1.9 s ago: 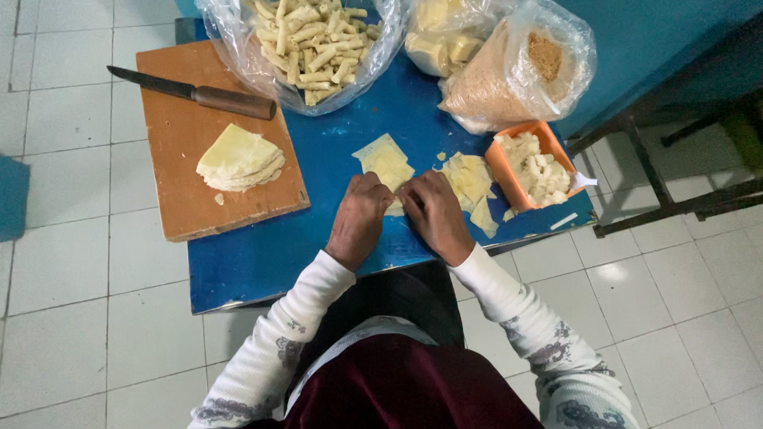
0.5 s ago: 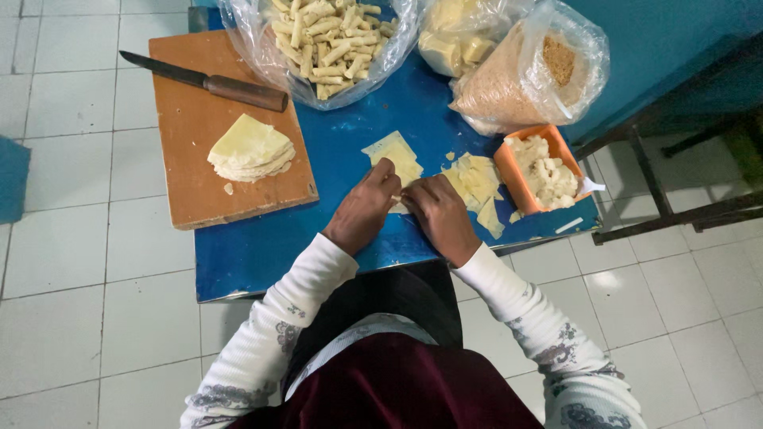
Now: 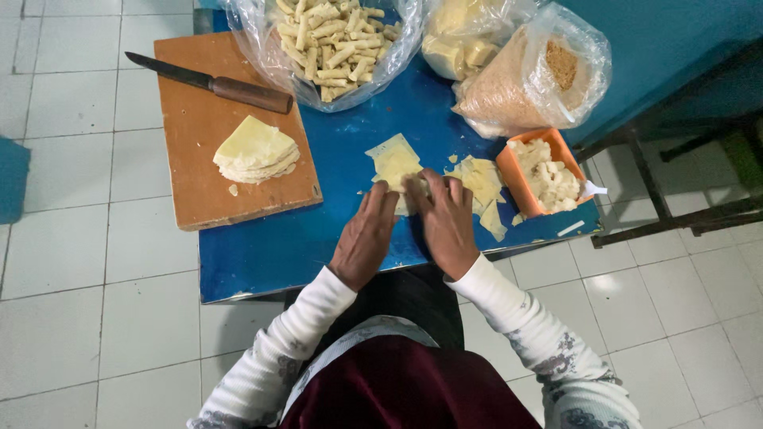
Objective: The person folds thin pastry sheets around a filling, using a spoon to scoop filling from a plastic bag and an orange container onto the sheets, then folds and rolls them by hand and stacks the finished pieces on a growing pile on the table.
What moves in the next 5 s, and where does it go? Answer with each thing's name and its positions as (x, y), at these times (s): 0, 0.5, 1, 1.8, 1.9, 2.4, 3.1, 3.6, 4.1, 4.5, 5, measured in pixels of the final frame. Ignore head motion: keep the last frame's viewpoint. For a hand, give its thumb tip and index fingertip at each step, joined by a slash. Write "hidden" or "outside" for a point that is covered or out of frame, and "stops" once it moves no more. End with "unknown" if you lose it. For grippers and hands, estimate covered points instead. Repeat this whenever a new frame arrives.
white plastic spoon: hidden hidden hidden (561, 101) (562, 103) (571, 93) (571, 90) (570, 89) (570, 91) (578, 93) (578, 93)
thin yellow pastry wrapper: (402, 191) (400, 174) hidden hidden hidden hidden hidden hidden hidden hidden hidden
torn pastry scrap: hidden hidden hidden hidden hidden (460, 184) (479, 180) (468, 179) (429, 198) (411, 226) (390, 230)
left hand: (395, 219)/(395, 197) (404, 237)/(407, 206) (406, 239)/(414, 211) (378, 208)/(371, 202) (375, 206)/(369, 199) (463, 234)/(471, 210) (486, 161)/(487, 163) (470, 145)/(479, 160) (427, 189)/(427, 186) (410, 222)/(405, 209) (394, 238)/(384, 187)
right hand: (421, 205)/(408, 181) (404, 175)/(395, 137) (548, 18)/(536, 0) (566, 103)/(564, 96) (568, 101)/(566, 95) (589, 104)/(583, 97) (589, 98)/(584, 90) (585, 93)/(580, 84) (586, 99)/(592, 85) (426, 223)/(424, 216) (441, 213)/(432, 201)

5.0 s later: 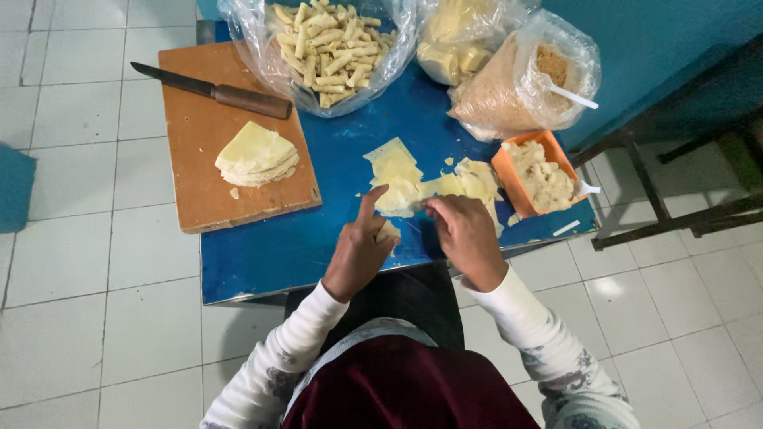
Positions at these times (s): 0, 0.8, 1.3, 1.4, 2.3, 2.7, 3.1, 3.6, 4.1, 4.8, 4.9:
white plastic spoon: (571, 95) (571, 95) (571, 95) (571, 95) (572, 91) (510, 137) (423, 196) (422, 200) (508, 144) (558, 101) (558, 101)
torn pastry scrap: (389, 232) (397, 205) hidden hidden hidden hidden hidden hidden hidden hidden hidden
left hand: (393, 240)/(382, 190) (385, 208)/(389, 182) (396, 235)/(405, 210) (398, 235)/(407, 210) (381, 214)/(365, 205) (380, 211)/(372, 205) (375, 210)/(368, 199) (375, 201)/(376, 204) (380, 201)/(381, 192) (397, 222)/(391, 194) (397, 222)/(394, 195)
right hand: (438, 215)/(430, 203) (406, 201)/(414, 196) (462, 198)/(450, 194) (470, 192)/(457, 187) (594, 99)/(592, 98) (533, 151)/(528, 149) (450, 198)/(450, 194) (454, 204)/(448, 198) (542, 163)/(542, 159) (428, 202)/(432, 194) (426, 200)/(432, 192)

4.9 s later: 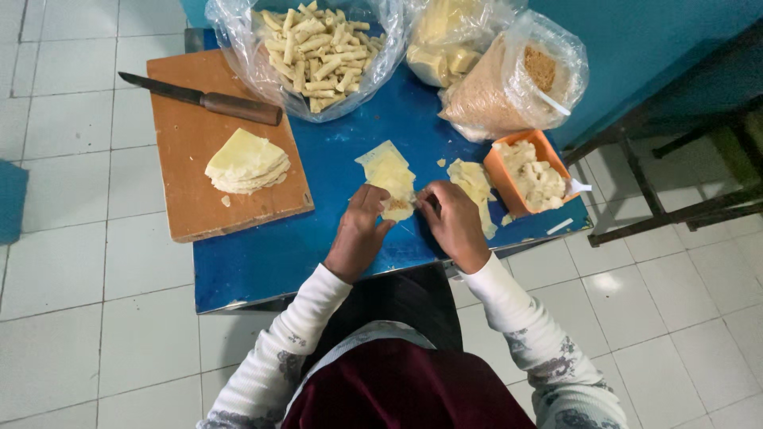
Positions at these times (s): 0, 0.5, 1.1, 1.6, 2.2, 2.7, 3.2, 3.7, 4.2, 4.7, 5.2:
thin yellow pastry wrapper: (397, 203) (396, 206) (397, 205) (396, 207) (399, 204) (396, 197) (392, 203) (392, 201) (389, 197) (386, 177) (397, 157)
left hand: (392, 225)/(388, 198) (397, 232)/(391, 200) (396, 231)/(391, 199) (396, 230)/(392, 200) (393, 217)/(391, 201) (391, 199)/(391, 195) (393, 211)/(391, 197) (394, 201)/(390, 191) (388, 201)/(381, 183) (382, 225)/(388, 205) (376, 227)/(386, 205)
right hand: (420, 202)/(426, 193) (414, 209)/(410, 199) (421, 209)/(417, 186) (414, 207)/(408, 196) (411, 218)/(411, 193) (401, 197)/(400, 189) (398, 211)/(398, 197) (397, 203)/(399, 193) (404, 203)/(398, 186) (409, 173)/(380, 146) (391, 151)/(383, 117)

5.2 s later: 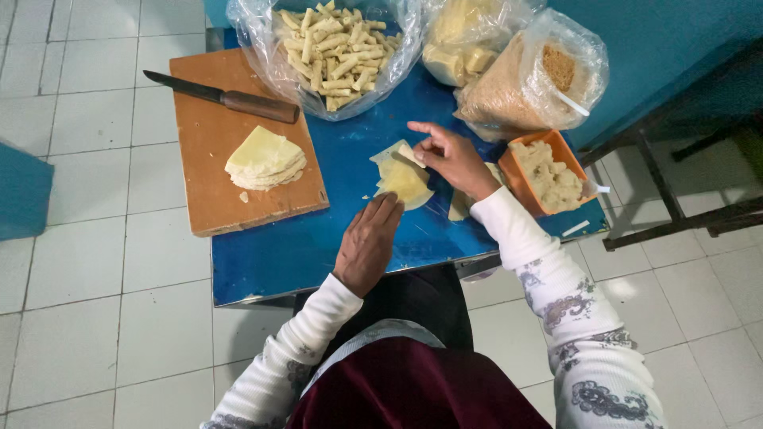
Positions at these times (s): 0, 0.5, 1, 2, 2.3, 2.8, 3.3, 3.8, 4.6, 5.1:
white plastic spoon: (569, 101) (569, 101) (568, 99) (575, 93) (437, 174) (421, 191) (459, 164) (581, 94) stops
left hand: (389, 226)/(399, 203) (395, 224)/(400, 204) (388, 207)/(375, 194) (382, 202)/(386, 196) (381, 191)/(377, 195) (385, 191)/(378, 175) (393, 194)/(387, 174) (399, 211)/(395, 183) (399, 212)/(404, 179) (406, 215)/(408, 185)
right hand: (405, 150)/(398, 116) (479, 23)/outside (565, 97)/(570, 88) (598, 107)/(593, 100) (462, 180)/(456, 178) (444, 191)/(443, 186) (492, 176)/(492, 170) (461, 172)/(458, 161) (424, 206)/(421, 184) (411, 186)/(410, 179)

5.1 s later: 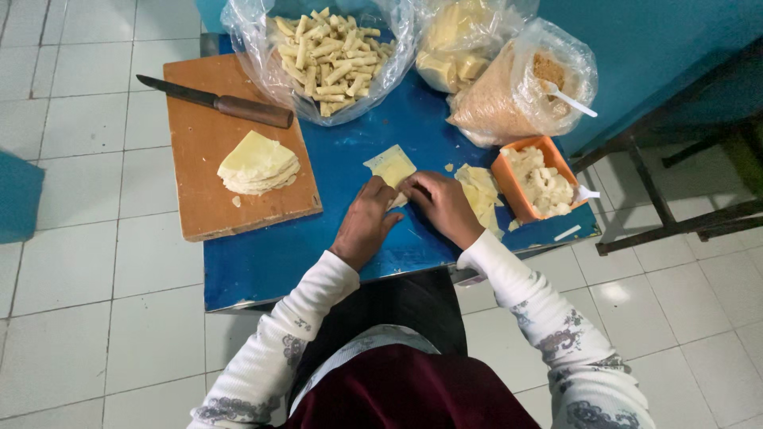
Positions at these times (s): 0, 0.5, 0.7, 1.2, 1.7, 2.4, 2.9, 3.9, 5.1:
thin yellow pastry wrapper: (399, 194) (396, 196) (397, 195) (394, 197) (397, 196) (395, 192) (396, 182) (419, 177) (362, 138)
left hand: (400, 220)/(402, 190) (394, 189)/(397, 190) (396, 194)/(395, 195) (391, 186)/(391, 179) (396, 190)/(392, 189) (394, 193)/(392, 185) (389, 184)/(390, 171) (388, 210)/(390, 191) (376, 196)/(356, 179)
right hand: (406, 191)/(404, 184) (403, 206)/(405, 195) (400, 200)/(403, 193) (397, 203)/(400, 191) (396, 194)/(399, 181) (400, 196)/(399, 185) (416, 195)/(400, 175) (425, 175)/(411, 167) (356, 123)/(351, 116)

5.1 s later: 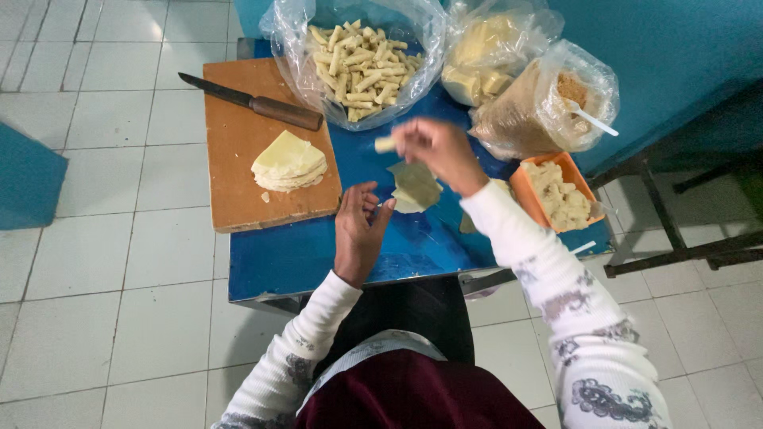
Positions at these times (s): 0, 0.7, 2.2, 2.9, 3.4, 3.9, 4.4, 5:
white plastic spoon: (593, 120) (582, 119) (434, 196) (471, 173) (587, 118) stops
left hand: (393, 201)/(375, 184) (402, 207)/(392, 194) (401, 203)/(390, 178) (407, 205)/(404, 180) (403, 198)/(407, 179) (404, 198)/(410, 186) (411, 188)/(413, 187) (415, 188)/(414, 185)
right hand: (382, 129)/(376, 123) (599, 121)/(601, 115) (460, 197)/(459, 194) (500, 185)/(503, 184) (586, 139)/(587, 127) (425, 216)/(432, 193) (421, 190)/(424, 183) (412, 199)/(419, 190)

